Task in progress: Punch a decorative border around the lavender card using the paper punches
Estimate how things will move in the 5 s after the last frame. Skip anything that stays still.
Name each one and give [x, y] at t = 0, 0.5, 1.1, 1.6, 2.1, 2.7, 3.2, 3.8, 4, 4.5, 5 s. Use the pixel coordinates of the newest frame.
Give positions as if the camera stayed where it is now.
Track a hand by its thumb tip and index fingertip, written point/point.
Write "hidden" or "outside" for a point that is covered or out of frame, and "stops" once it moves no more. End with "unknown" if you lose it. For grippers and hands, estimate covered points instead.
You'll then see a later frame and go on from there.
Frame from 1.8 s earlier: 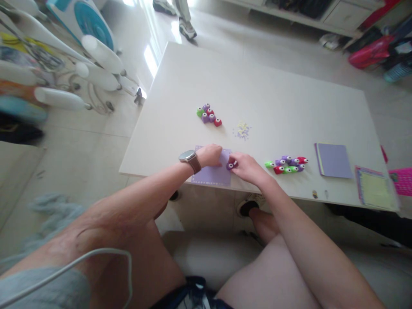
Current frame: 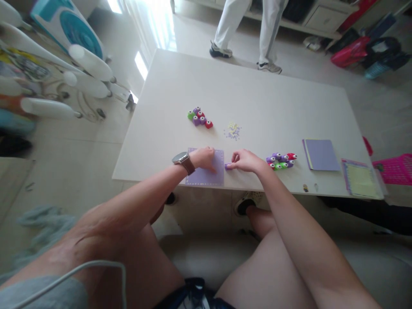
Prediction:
purple paper punch: [229, 167] [231, 167] [236, 170] [236, 171] [236, 171] hidden hidden hidden hidden hidden hidden
purple paper punch: [196, 122] [196, 122] [196, 122] [196, 122] [196, 122] [196, 122] [197, 123] [198, 125] [198, 126] [206, 137] [230, 151]
left hand: [216, 173]/[213, 156] [212, 172]/[213, 157] [212, 173]/[212, 157] [212, 173]/[212, 157] [211, 173]/[212, 157] [211, 159]/[209, 156] [204, 140]/[209, 120] [196, 132]/[200, 127] [194, 133]/[199, 133] [204, 135]/[205, 140] [227, 151]/[224, 155]
right hand: [228, 168]/[232, 164] [233, 168]/[229, 166] [238, 175]/[234, 167] [236, 170]/[228, 163] [234, 172]/[230, 166] [255, 162]/[247, 161] [245, 163]/[241, 160] [243, 163]/[240, 161] [243, 162]/[240, 161] [240, 160]/[238, 157] [225, 155]/[225, 155]

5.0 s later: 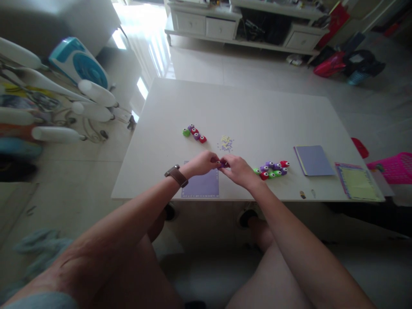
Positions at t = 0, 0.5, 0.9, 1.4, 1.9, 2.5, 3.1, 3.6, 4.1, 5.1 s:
purple paper punch: [223, 163] [227, 164] [228, 168] [229, 170] stops
left hand: [221, 163]/[219, 167] [203, 171]/[204, 159] [202, 171]/[203, 164] [203, 164]/[206, 161] stops
right hand: [220, 168]/[220, 167] [228, 167]/[226, 167] [231, 170]/[228, 169] [231, 172]/[228, 172] stops

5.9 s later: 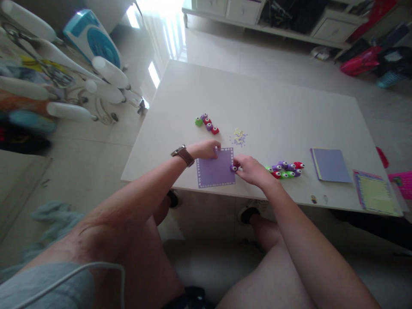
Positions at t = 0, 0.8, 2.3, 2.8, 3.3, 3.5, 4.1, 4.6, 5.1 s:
left hand: [215, 157]/[219, 151] [215, 157]/[221, 154] [222, 176]/[220, 169] [225, 175]/[222, 169] [224, 175]/[221, 169] [226, 176]/[221, 169] [238, 170]/[222, 169] [235, 169]/[221, 167] [233, 171]/[222, 169]
right hand: [238, 170]/[235, 170] [236, 170]/[232, 171] [236, 173]/[233, 173] [237, 172]/[233, 173] [236, 173]/[232, 173] [234, 173]/[233, 168] [231, 171]/[236, 171] stops

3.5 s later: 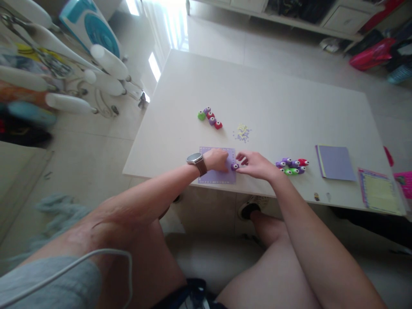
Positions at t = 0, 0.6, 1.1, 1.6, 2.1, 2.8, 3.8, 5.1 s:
left hand: [228, 171]/[223, 164] [240, 165]/[224, 165] [238, 164]/[224, 163] [236, 167]/[224, 165] unknown
right hand: [237, 169]/[236, 164] [233, 167]/[238, 166] [233, 168]/[237, 164] [233, 168]/[236, 166] [236, 169]/[236, 168] [242, 168]/[238, 163] [247, 171]/[239, 166] [247, 165]/[239, 162]

